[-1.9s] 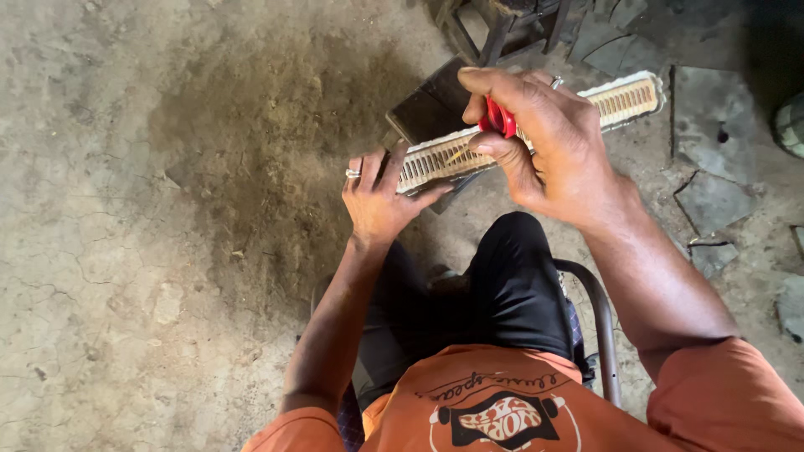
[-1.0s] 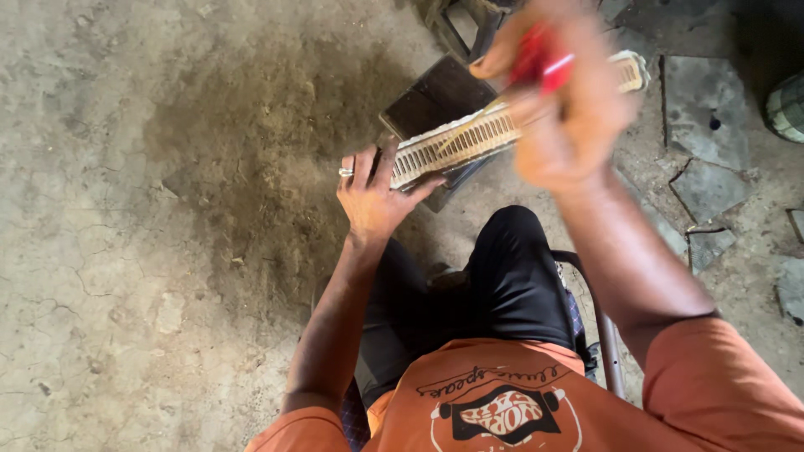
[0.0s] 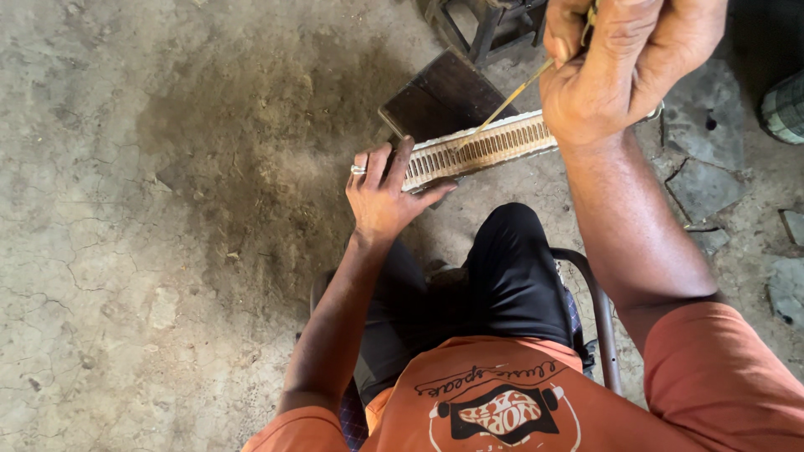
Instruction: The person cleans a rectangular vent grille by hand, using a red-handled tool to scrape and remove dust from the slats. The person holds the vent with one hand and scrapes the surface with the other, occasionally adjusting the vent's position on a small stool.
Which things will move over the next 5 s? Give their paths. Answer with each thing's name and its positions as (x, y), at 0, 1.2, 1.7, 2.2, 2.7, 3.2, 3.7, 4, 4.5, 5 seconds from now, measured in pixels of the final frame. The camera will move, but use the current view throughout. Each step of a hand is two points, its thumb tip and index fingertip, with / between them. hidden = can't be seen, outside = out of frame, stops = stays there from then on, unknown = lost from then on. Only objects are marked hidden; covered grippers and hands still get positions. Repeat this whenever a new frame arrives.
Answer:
long rectangular slatted vent grille: (505, 139) (509, 129) (502, 119) (508, 121) (504, 115) (501, 118) (500, 117) (501, 121) stops
red-handled scraping tool with thin blade: (555, 59) (526, 80) (443, 141) (459, 137) (457, 119) (442, 133) (448, 121) (441, 136) (490, 88) (442, 138)
left hand: (451, 184)/(409, 142) (448, 177)/(405, 138) (436, 172)/(399, 132) (441, 174)/(410, 133) (441, 174)/(397, 134) stops
right hand: outside (484, 69)/(490, 63) (426, 144)/(431, 123) (446, 133)/(448, 122) (451, 106)/(447, 92) (430, 120)/(430, 107) (440, 106)/(440, 92) (430, 128)/(428, 116) (462, 72)/(465, 63) (433, 126)/(432, 116)

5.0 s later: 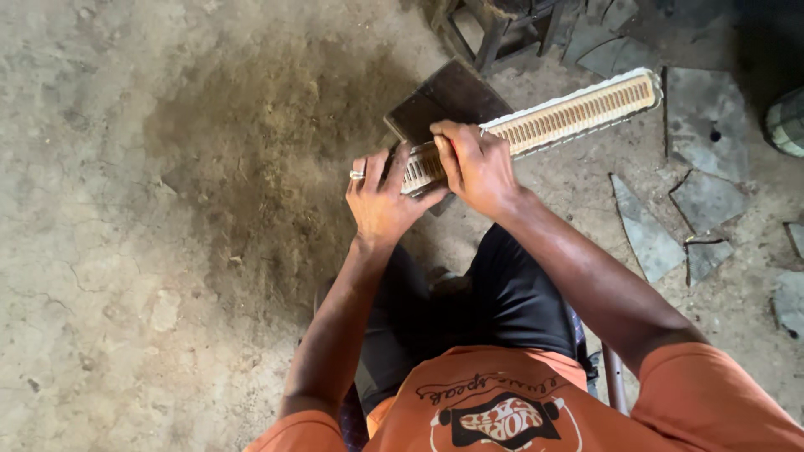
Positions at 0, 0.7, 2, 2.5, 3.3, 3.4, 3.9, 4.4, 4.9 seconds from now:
red-handled scraping tool with thin blade: (450, 149) (466, 141) (450, 154) (491, 126) (512, 122) (517, 119) (454, 151) (613, 67) (692, 74)
right hand: (441, 137)/(440, 127) (453, 126)/(455, 118) (441, 145)/(440, 131) (466, 105)/(469, 97) (486, 97)/(487, 85) (486, 96)/(490, 86) (443, 144)/(443, 133) (599, 25)/outside (673, 15)/(664, 11)

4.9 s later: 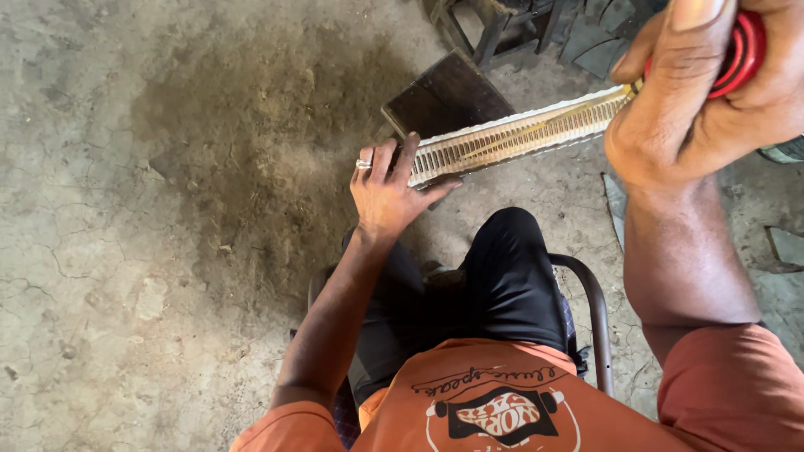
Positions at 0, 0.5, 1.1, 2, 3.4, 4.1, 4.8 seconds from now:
long rectangular slatted vent grille: (510, 137) (512, 135) (514, 138) (519, 127) (516, 125) stops
red-handled scraping tool with thin blade: (716, 63) (720, 64) (726, 70) (458, 149) (478, 133) (510, 112) (487, 135)
right hand: (702, 1)/outside (712, 4)/outside (714, 11)/outside (442, 128)/(440, 114) (464, 116)/(465, 105) (488, 80)/(491, 60) (464, 110)/(464, 104)

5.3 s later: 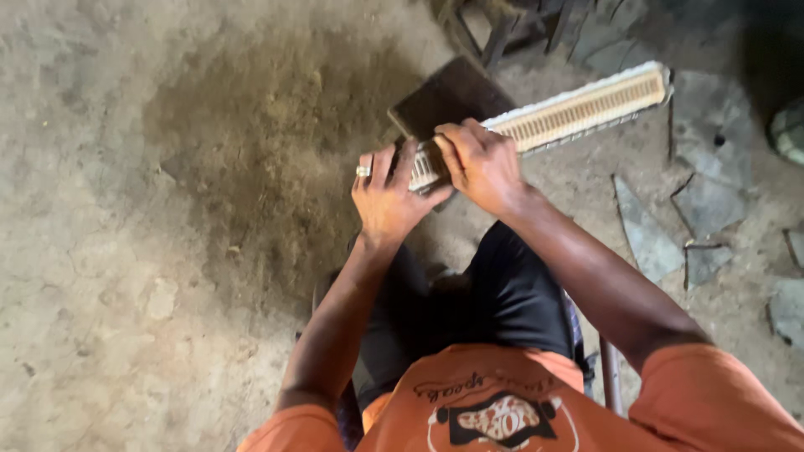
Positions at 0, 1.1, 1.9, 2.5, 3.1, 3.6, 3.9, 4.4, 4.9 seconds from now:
red-handled scraping tool with thin blade: (454, 149) (455, 151) (486, 133) (508, 128) (458, 155) (687, 30) (735, 38) (754, 37) (759, 49)
right hand: (440, 140)/(442, 129) (438, 141)/(439, 131) (457, 111)/(456, 100) (482, 106)/(480, 96) (438, 144)/(441, 132) (674, 1)/outside (707, 5)/outside outside outside

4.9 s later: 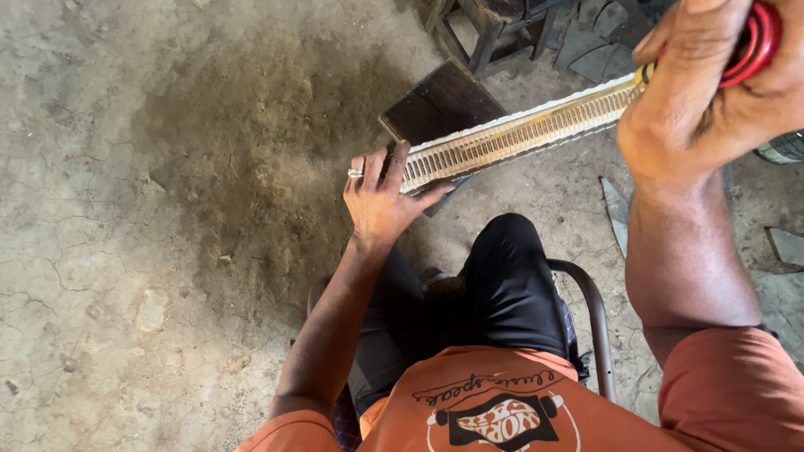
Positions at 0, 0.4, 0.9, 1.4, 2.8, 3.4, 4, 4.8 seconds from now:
long rectangular slatted vent grille: (502, 139) (502, 141) (499, 141) (494, 125) (499, 132) (500, 136) (496, 118) (498, 127)
red-handled scraping tool with thin blade: (735, 50) (628, 116) (588, 43) (467, 117) (495, 94) (436, 146) (483, 124) (510, 98)
left hand: (448, 187)/(404, 147) (449, 187)/(406, 146) (447, 187)/(404, 146) (435, 177)/(391, 142) (443, 180)/(404, 134) (440, 187)/(407, 141) (443, 175)/(403, 131) (443, 180)/(405, 133)
right hand: outside (593, 45)/(583, 8) outside/(543, 1) (446, 96)/(449, 87) (456, 70)/(465, 71) (420, 141)/(422, 133) (453, 91)/(457, 81) (485, 76)/(482, 72)

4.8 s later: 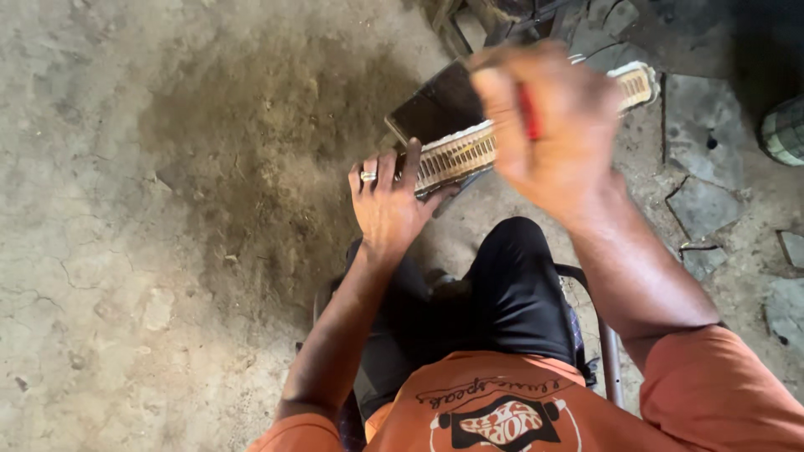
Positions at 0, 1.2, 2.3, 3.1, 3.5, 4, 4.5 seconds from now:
long rectangular slatted vent grille: (510, 137) (517, 151) (520, 150) (517, 153) (509, 146) stops
red-handled scraping tool with thin blade: (528, 113) (457, 172) (462, 162) (450, 168) (596, 95) (695, 97) (691, 98)
left hand: (453, 190)/(415, 142) (454, 195)/(426, 150) (456, 199)/(424, 151) (450, 201)/(424, 155) (452, 200)/(415, 153) stops
right hand: (502, 90)/(498, 86) (438, 152)/(442, 142) (441, 144)/(444, 135) (433, 153)/(439, 145) (582, 53)/(553, 43) (685, 36)/(654, 37) (669, 42)/(633, 55)

